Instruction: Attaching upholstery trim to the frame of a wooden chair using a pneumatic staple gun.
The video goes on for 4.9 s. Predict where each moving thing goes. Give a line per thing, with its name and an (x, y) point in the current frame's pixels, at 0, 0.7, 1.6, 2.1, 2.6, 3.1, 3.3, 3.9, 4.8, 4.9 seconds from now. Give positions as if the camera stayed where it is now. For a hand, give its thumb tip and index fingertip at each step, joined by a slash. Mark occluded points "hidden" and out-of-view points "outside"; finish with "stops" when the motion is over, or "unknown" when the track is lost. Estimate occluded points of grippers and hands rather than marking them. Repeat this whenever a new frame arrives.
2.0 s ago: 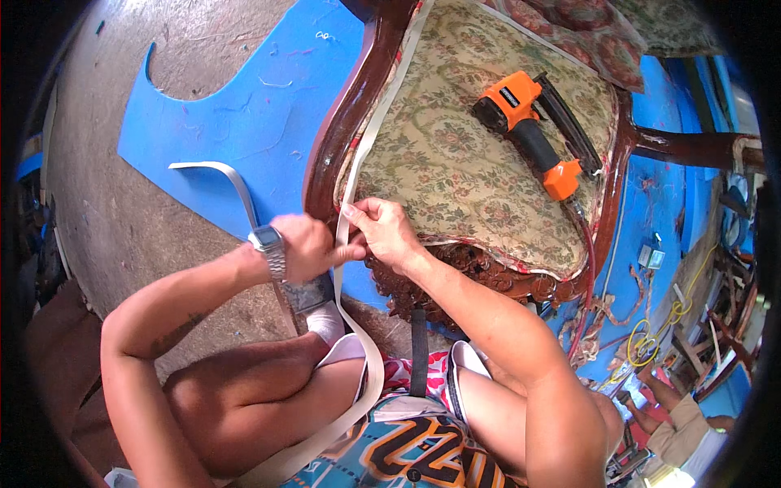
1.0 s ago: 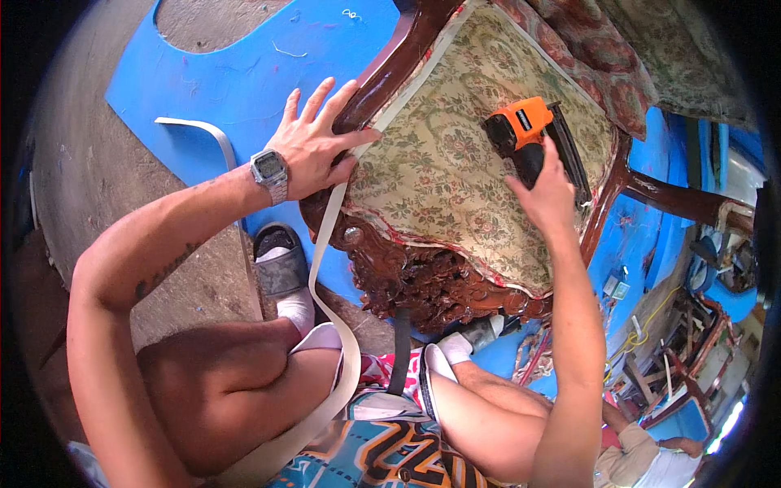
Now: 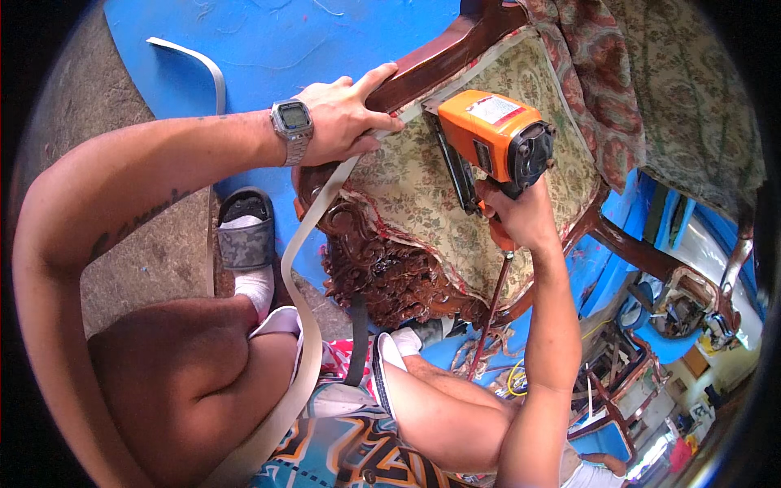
orange and black pneumatic staple gun: (491, 151) (480, 156) (460, 172) (460, 169) (485, 170) (527, 167) (527, 180) stops
left hand: (369, 144)/(396, 124) (377, 133)/(364, 71) (381, 132)/(366, 75) (379, 130)/(365, 74) (377, 137)/(364, 74) (352, 161)/(328, 121) (344, 155)/(329, 124) (343, 157)/(326, 119) stops
right hand: (478, 190)/(481, 161) (470, 196)/(473, 182) (448, 216)/(452, 179) (446, 209)/(453, 183) (467, 199)/(473, 181) (496, 178)/(527, 158) (341, 188)/(335, 198) (335, 173)/(338, 186) (357, 148)/(353, 159) (360, 148)/(355, 160)

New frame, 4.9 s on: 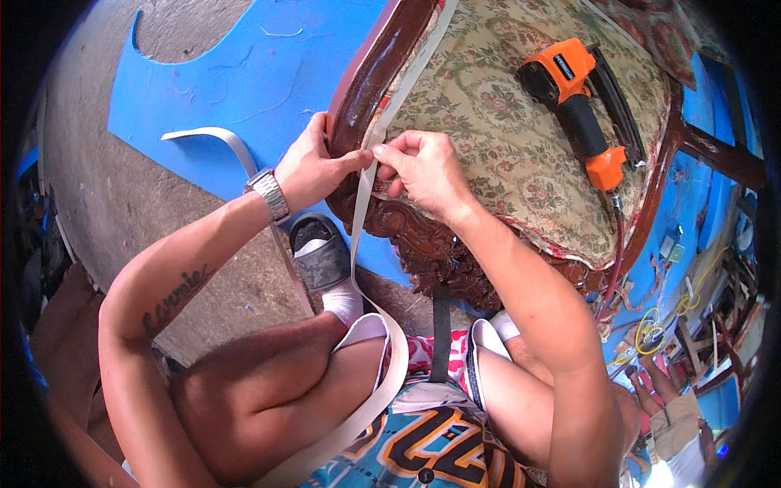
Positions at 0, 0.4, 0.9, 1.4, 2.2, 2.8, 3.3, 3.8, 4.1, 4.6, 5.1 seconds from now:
orange and black pneumatic staple gun: (575, 106) (575, 106) (575, 106) (573, 93) (494, 164) (486, 167) (485, 178) (475, 177) (492, 166) (528, 138) (516, 135)
long white upholstery trim strip: (364, 193) (361, 194) (360, 193) (372, 196) (381, 218) (377, 217) (378, 218) (377, 217) (377, 214) (381, 224) (365, 226)
left hand: (366, 155)/(341, 128) (368, 157)/(341, 120) (376, 147)/(340, 114) (381, 145)/(340, 119) (387, 147)/(349, 120) (381, 147)/(348, 119) (381, 150)/(346, 120) (379, 149)/(347, 120) (383, 150)/(345, 119) (381, 188)/(349, 155) (374, 181)/(327, 134)
right hand: (378, 144)/(381, 156) (380, 133)/(383, 155) (376, 132)/(384, 149) (560, 132)/(593, 83) (495, 220)/(482, 198) (492, 238)/(480, 211) (500, 253)/(481, 220) (493, 247)/(474, 213) (508, 247)/(492, 209) (556, 179)/(544, 120) (542, 177)/(534, 108)

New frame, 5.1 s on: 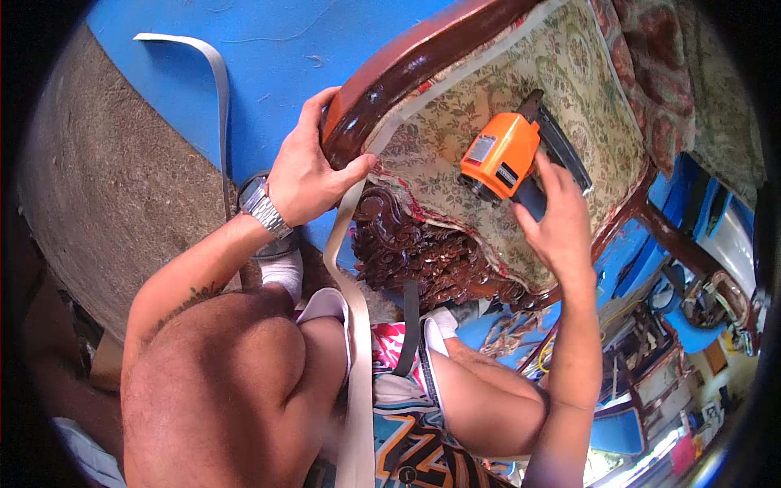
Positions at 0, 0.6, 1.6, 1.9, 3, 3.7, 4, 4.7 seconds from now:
orange and black pneumatic staple gun: (517, 163) (564, 217) (448, 221) (434, 218) (472, 194) (576, 169) stops
left hand: (374, 160)/(338, 90) (383, 155)/(349, 92) (370, 154)/(346, 90) (368, 149)/(342, 91) (374, 158)/(344, 93) (332, 252)/(329, 256) (356, 255)/(353, 268) (372, 146)/(386, 147)
right hand: (522, 206)/(544, 148) (540, 260)/(544, 239) (463, 277)/(464, 206) (449, 270)/(454, 197) (484, 257)/(482, 216) (498, 195)/(520, 169) (351, 210)/(332, 211) (364, 167)/(348, 170)

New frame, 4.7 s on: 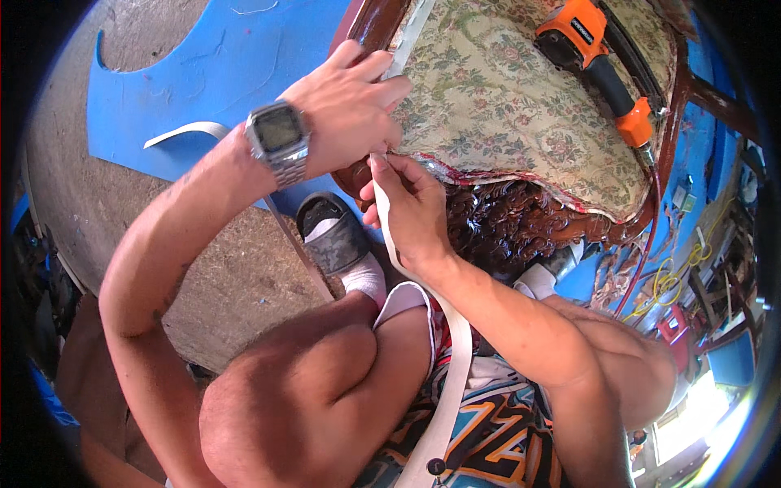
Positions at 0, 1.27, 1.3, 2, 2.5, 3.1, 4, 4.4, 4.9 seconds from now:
orange and black pneumatic staple gun: (596, 66) (596, 66) (596, 66) (596, 66) (596, 66) (599, 39) (487, 186) (479, 182) (549, 100)
long white upholstery trim strip: (382, 207) (408, 188) (408, 189) (420, 198) stops
left hand: (370, 139)/(385, 134) (362, 127)/(366, 127) (363, 126)/(367, 127) (389, 167)/(310, 119) (396, 152)/(320, 114) (391, 153)/(323, 112) (385, 151)/(326, 108) (387, 151)/(328, 108) (394, 155)/(325, 110)
right hand: (376, 161)/(367, 170) (388, 161)/(392, 157) (388, 160)/(392, 158) (381, 149)/(397, 152) (407, 136)/(416, 115) (609, 88)/(618, 45) (550, 187)/(472, 138) (540, 179)/(474, 135) (600, 135)/(556, 64)

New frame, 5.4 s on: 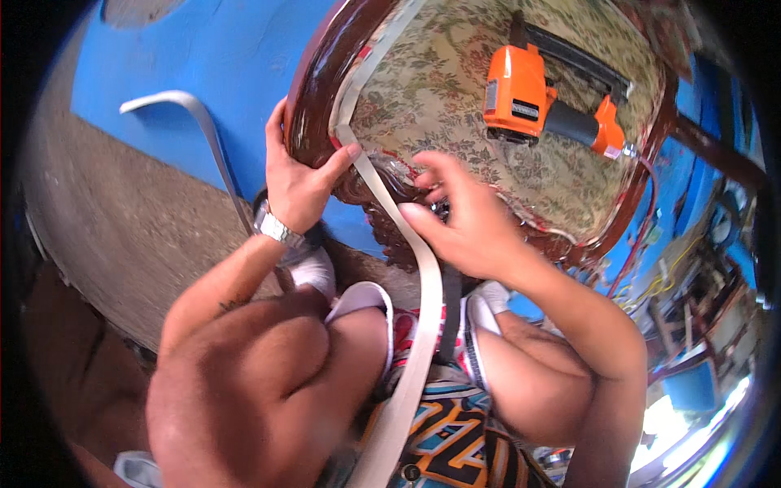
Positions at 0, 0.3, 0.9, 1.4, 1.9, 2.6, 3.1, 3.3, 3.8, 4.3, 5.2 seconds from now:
orange and black pneumatic staple gun: (544, 105) (544, 105) (544, 105) (544, 105) (544, 105) (544, 105) (544, 105) (544, 105) (543, 93) (582, 47) (457, 141)
long white upholstery trim strip: (381, 193) (367, 187) (366, 160) (354, 153) (353, 152) (357, 149) (414, 171) (421, 174) (448, 186) (449, 183) (453, 191)
left hand: (360, 150)/(296, 99) (350, 152)/(293, 107) (354, 148)/(294, 103) (352, 153)/(289, 102) (349, 141)/(277, 46) (352, 165)/(309, 111) (378, 168)/(284, 135) (380, 165)/(289, 134) (376, 150)/(303, 130) (378, 140)/(304, 120) (373, 145)/(309, 122)
right hand: (411, 212)/(423, 164) (353, 200)/(365, 194) (371, 160)/(374, 158) (369, 157)/(371, 153) (374, 151)/(370, 149) (368, 148)/(387, 120) (376, 154)/(403, 123) (380, 153)/(408, 123) (569, 143)/(567, 65) (590, 112)/(591, 98) (528, 139)/(435, 109)

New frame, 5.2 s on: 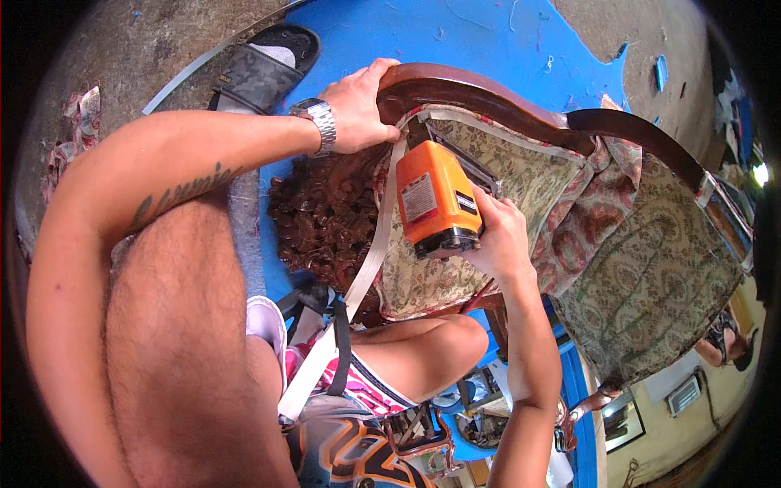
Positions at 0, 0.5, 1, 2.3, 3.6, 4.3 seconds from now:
orange and black pneumatic staple gun: (439, 195) (441, 190) (451, 215) (444, 202) (454, 210) (505, 223)
long white upholstery trim strip: (387, 207) (388, 202) (382, 204) (386, 205) (389, 198) (396, 173)
left hand: (393, 129)/(393, 65) (392, 129)/(390, 62) (388, 145)/(390, 56) (391, 133)/(407, 54) (399, 138)/(409, 55) (390, 134)/(437, 59)
right hand: (462, 236)/(459, 175) (464, 228)/(459, 175) (474, 246)/(473, 187) (483, 228)/(462, 173) (472, 241)/(474, 189) (488, 248)/(522, 231)

